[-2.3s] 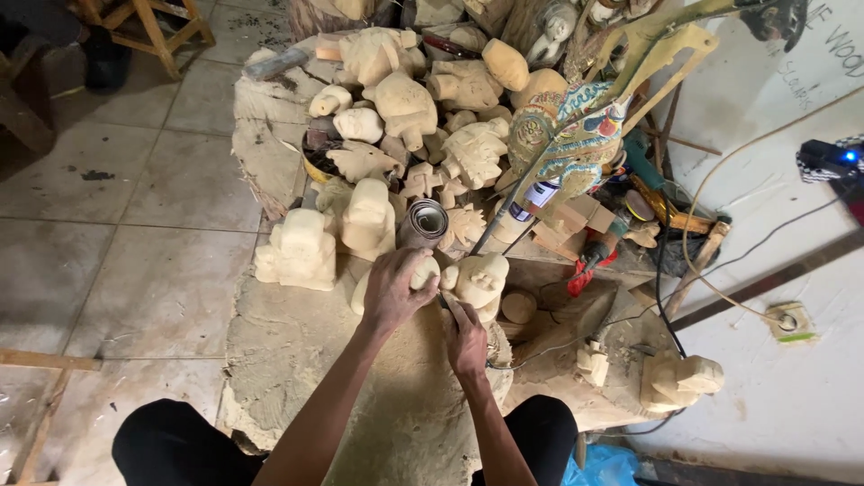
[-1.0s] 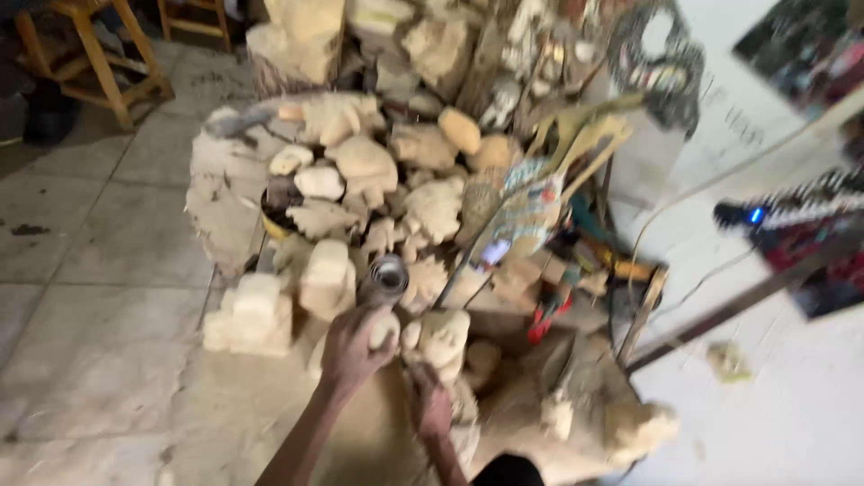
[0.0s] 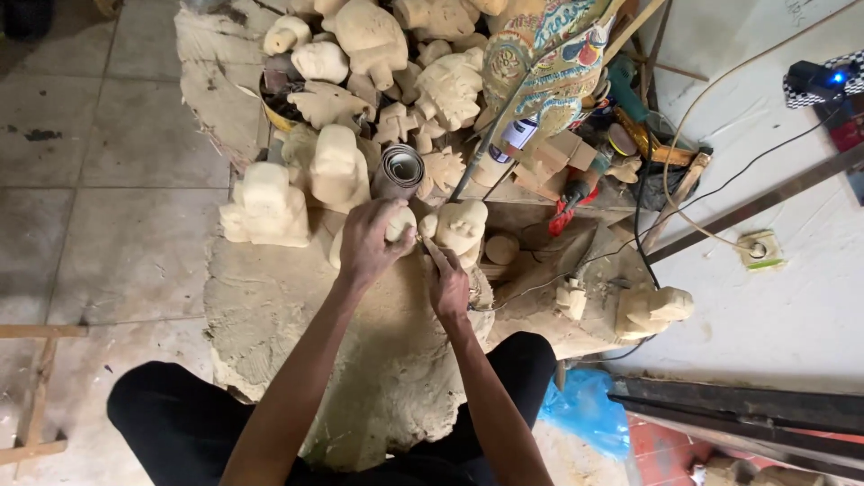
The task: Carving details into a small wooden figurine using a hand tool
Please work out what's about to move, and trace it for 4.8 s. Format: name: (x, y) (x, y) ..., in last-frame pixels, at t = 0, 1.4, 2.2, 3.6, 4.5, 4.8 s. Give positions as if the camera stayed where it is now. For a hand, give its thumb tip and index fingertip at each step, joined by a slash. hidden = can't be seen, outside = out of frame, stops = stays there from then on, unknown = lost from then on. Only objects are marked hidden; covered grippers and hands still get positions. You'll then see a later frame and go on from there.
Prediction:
left hand: (416, 227)/(406, 201) (409, 216)/(401, 192) stops
right hand: (423, 257)/(423, 241) (415, 263)/(417, 254) (418, 266)/(418, 255) (431, 260)/(426, 243) (419, 261)/(413, 251) (414, 269)/(410, 257)

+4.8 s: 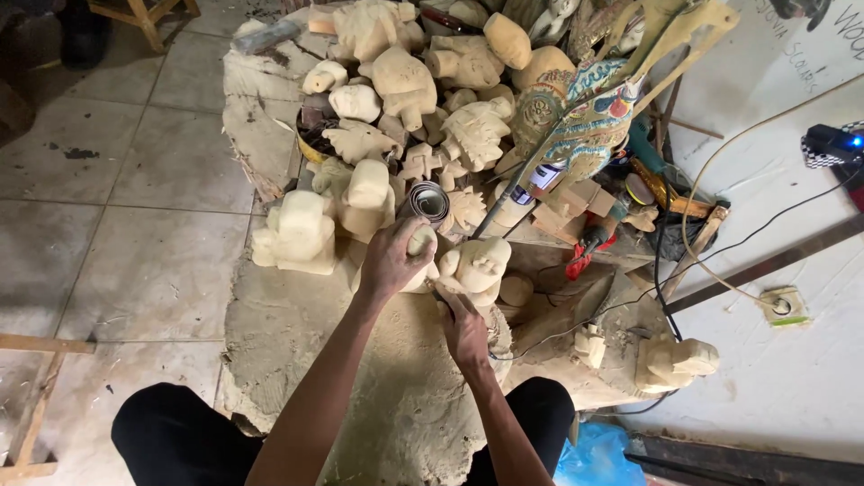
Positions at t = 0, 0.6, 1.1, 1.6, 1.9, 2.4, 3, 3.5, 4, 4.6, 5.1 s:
corded pen-shaped carving tool: (445, 304) (455, 301) (455, 293) (449, 296) (450, 295) (463, 296) (463, 299) (454, 302) (468, 299) (468, 300) (458, 302)
left hand: (435, 244)/(430, 222) (429, 255)/(413, 216) (418, 240)/(391, 208) (416, 236)/(389, 205) (414, 232)/(386, 203) (424, 233)/(397, 209) (418, 232)/(391, 211) (425, 238)/(398, 216) (424, 225)/(389, 218) (424, 240)/(382, 216) (422, 239)/(381, 217)
right hand: (436, 303)/(433, 291) (451, 304)/(447, 294) (451, 299)/(453, 288) (445, 305)/(448, 292) (448, 303)/(449, 292) (461, 300)/(462, 286) (457, 298)/(458, 290) (448, 305)/(451, 296) (464, 303)/(464, 294) (461, 296)/(463, 299) (457, 304)/(455, 300)

